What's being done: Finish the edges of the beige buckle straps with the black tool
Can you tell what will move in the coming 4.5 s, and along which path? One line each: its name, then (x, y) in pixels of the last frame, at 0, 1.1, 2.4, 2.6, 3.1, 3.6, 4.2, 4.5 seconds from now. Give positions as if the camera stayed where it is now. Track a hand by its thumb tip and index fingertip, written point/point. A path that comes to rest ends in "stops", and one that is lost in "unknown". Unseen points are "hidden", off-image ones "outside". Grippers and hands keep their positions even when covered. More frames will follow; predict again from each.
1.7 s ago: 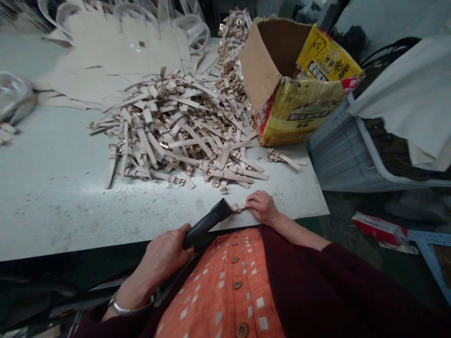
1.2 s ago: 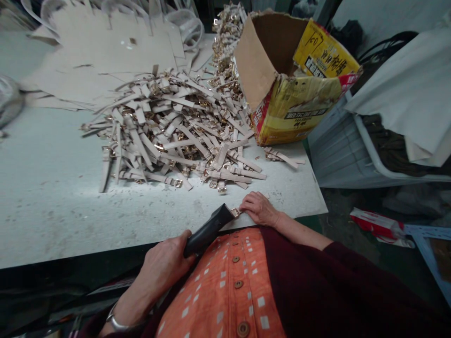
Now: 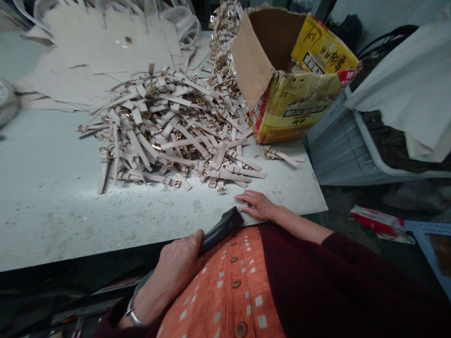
black nozzle tool: (221, 230) (229, 218) (203, 232) (200, 233) (210, 227) (216, 223) (218, 224) (229, 216)
beige buckle strap: (243, 207) (250, 204) (280, 175) stops
beige buckle strap: (230, 176) (230, 176) (219, 184) (227, 189) (240, 206) (244, 207) (249, 205) (255, 205)
left hand: (205, 250)/(201, 243) (221, 237)/(212, 232) (186, 258)/(188, 252) (182, 262)/(185, 255) (189, 249)/(193, 239) (196, 246)/(199, 236) (196, 244)/(200, 235) (209, 236)/(211, 228)
right hand: (242, 210)/(236, 199) (252, 206)/(235, 194) (219, 179)/(215, 172) (227, 194)/(221, 187) (239, 210)/(235, 207) (242, 210)/(239, 207) (249, 210)/(244, 206) (251, 209)/(245, 205)

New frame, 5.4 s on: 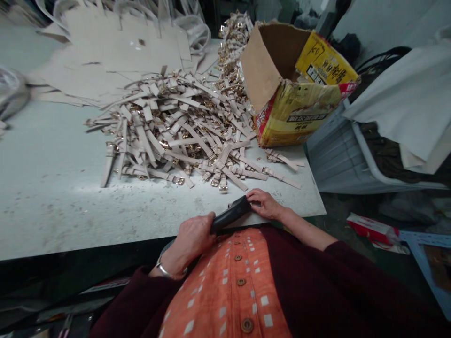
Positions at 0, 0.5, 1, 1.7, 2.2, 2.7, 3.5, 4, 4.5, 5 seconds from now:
black nozzle tool: (230, 215) (210, 225) (216, 216) (215, 216) (228, 216) (228, 215) (229, 211) (209, 218) (210, 221) (202, 226)
beige buckle strap: (254, 204) (243, 206) (243, 206) (243, 204) (247, 203) (248, 202) (251, 201) (277, 164) stops
beige buckle strap: (233, 177) (233, 177) (233, 177) (233, 177) (233, 177) (233, 177) (233, 177) (233, 177) (229, 174) (242, 202)
left hand: (210, 233)/(212, 225) (188, 245)/(192, 235) (194, 233)/(198, 224) (192, 235)/(196, 226) (207, 231)/(210, 225) (205, 228)/(208, 224) (207, 230)/(210, 222) (190, 240)/(192, 232) (191, 245)/(194, 235) (183, 250)/(185, 240)
right hand: (251, 206)/(246, 205) (247, 211)/(243, 211) (242, 208)/(240, 206) (244, 200)/(243, 202) (249, 199)/(245, 200) (251, 201)/(241, 191) (250, 209)/(239, 189) (278, 168)/(276, 155) (229, 181)/(227, 170) (243, 206)/(239, 199)

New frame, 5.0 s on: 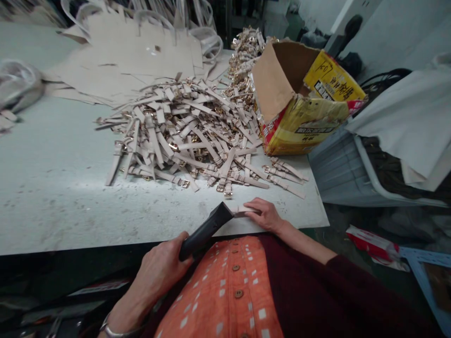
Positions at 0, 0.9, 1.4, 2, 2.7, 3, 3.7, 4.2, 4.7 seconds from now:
black nozzle tool: (206, 231) (214, 229) (221, 227) (213, 236) (217, 231) (215, 230) (216, 234) (221, 232) (234, 228)
beige buckle strap: (247, 209) (249, 216) (250, 215) (247, 217) (247, 216) (247, 216) (248, 218) (250, 215) (256, 215)
left hand: (187, 256)/(188, 245) (192, 249)/(197, 237) (201, 248)/(204, 238) (190, 255)/(195, 243) (195, 252)/(198, 242) (193, 252)/(197, 242) (196, 255)/(199, 243) (198, 254)/(201, 243) (217, 246)/(212, 242)
right hand: (248, 213)/(244, 205) (247, 219)/(244, 215) (247, 217)/(245, 215) (248, 223)/(245, 217) (247, 219)/(238, 216) (250, 219)/(242, 215) (245, 219)/(246, 221) (247, 213)/(247, 216) (251, 212)/(249, 214)

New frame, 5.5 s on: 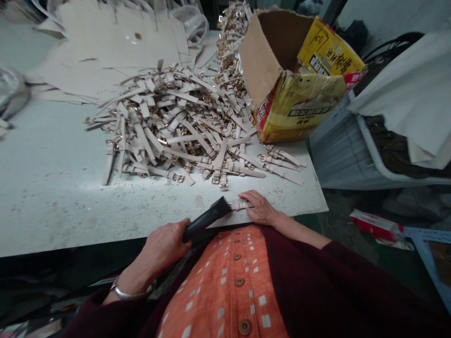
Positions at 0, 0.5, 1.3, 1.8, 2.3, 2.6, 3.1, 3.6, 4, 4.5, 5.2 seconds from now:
black nozzle tool: (207, 219) (221, 214) (213, 222) (210, 217) (210, 221) (208, 222) (211, 221) (217, 214) stops
beige buckle strap: (245, 205) (248, 204) (247, 205) (276, 164) (284, 160) stops
beige buckle strap: (247, 172) (247, 172) (247, 172) (247, 172) (238, 172) (245, 173) (243, 202) (244, 202) (243, 203) (244, 201) (246, 198)
left hand: (187, 240)/(190, 232) (200, 235)/(203, 227) (192, 241)/(196, 233) (191, 241)/(193, 232) (191, 245)/(194, 236) (189, 247)/(192, 238) (189, 243)/(193, 233) (195, 235)/(199, 226) (195, 235)/(199, 227) (194, 234)/(199, 226) (198, 234)/(200, 226)
right hand: (250, 209)/(239, 198) (246, 209)/(239, 198) (246, 209)/(240, 205) (271, 170)/(269, 166) (236, 177)/(235, 168) (238, 175)/(237, 169) (245, 204)/(239, 201) (250, 204)/(241, 201) (241, 205)/(241, 205) (244, 198)/(246, 201) (248, 199)/(240, 193)

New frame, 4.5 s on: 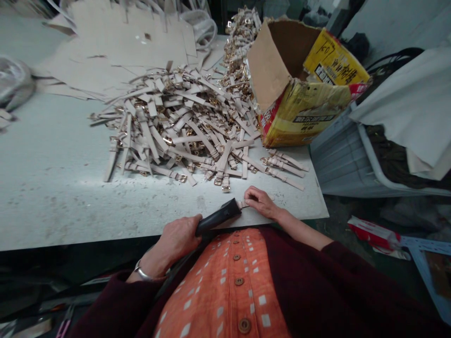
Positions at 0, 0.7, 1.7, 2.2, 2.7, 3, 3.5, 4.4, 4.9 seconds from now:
black nozzle tool: (218, 217) (219, 217) (232, 216) (213, 212) (219, 210) (205, 218) (205, 222) (207, 226) (213, 218)
beige buckle strap: (246, 205) (248, 202) (252, 203) (249, 202) (250, 201) (281, 176) (285, 173) stops
beige buckle strap: (223, 159) (223, 159) (223, 159) (223, 159) (223, 159) (223, 159) (222, 163) (242, 206) (243, 207)
left hand: (195, 236)/(199, 228) (199, 236)/(201, 227) (211, 232)/(212, 226) (190, 232)/(192, 223) (201, 230)/(203, 220) (186, 240)/(188, 234) (187, 246)/(190, 237) (186, 248)/(190, 237) (190, 238)/(195, 229)
right hand: (246, 201)/(247, 204) (249, 202)/(242, 196) (256, 201)/(245, 188) (253, 205)/(244, 190) (248, 204)/(245, 192) (278, 177)/(278, 171) (229, 170)/(220, 168) (242, 211)/(239, 203) (244, 211)/(238, 208)

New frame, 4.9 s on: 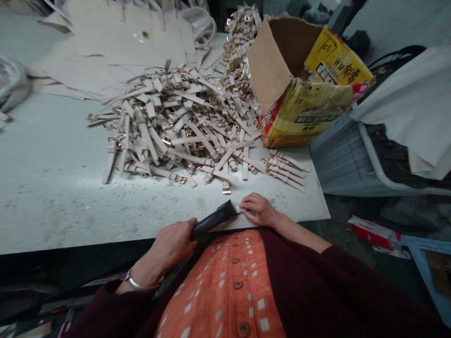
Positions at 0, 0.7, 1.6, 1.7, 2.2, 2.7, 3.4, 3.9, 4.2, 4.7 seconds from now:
black nozzle tool: (214, 220) (215, 222) (215, 223) (215, 223) (213, 221) (215, 218) (220, 222) (232, 218) (235, 219) (217, 220)
beige buckle strap: (244, 208) (244, 208) (244, 208) (243, 208) (243, 208) (249, 208) (253, 209) (256, 208) (257, 208) (252, 208)
left hand: (191, 240)/(195, 231) (191, 241)/(196, 232) (191, 244)/(196, 234) (191, 243)/(196, 233) (191, 241)/(196, 232) (192, 239)/(196, 231) (198, 241)/(199, 234) (216, 238)/(212, 231) (220, 238)/(214, 232) (196, 240)/(198, 232)
right hand: (244, 213)/(239, 210) (250, 212)/(242, 207) (241, 204)/(243, 207) (241, 204)/(243, 207) (246, 207)/(240, 203) (253, 214)/(245, 203) (252, 214)/(248, 208) (258, 212)/(248, 207) (258, 212)/(249, 206) (254, 213)/(248, 206)

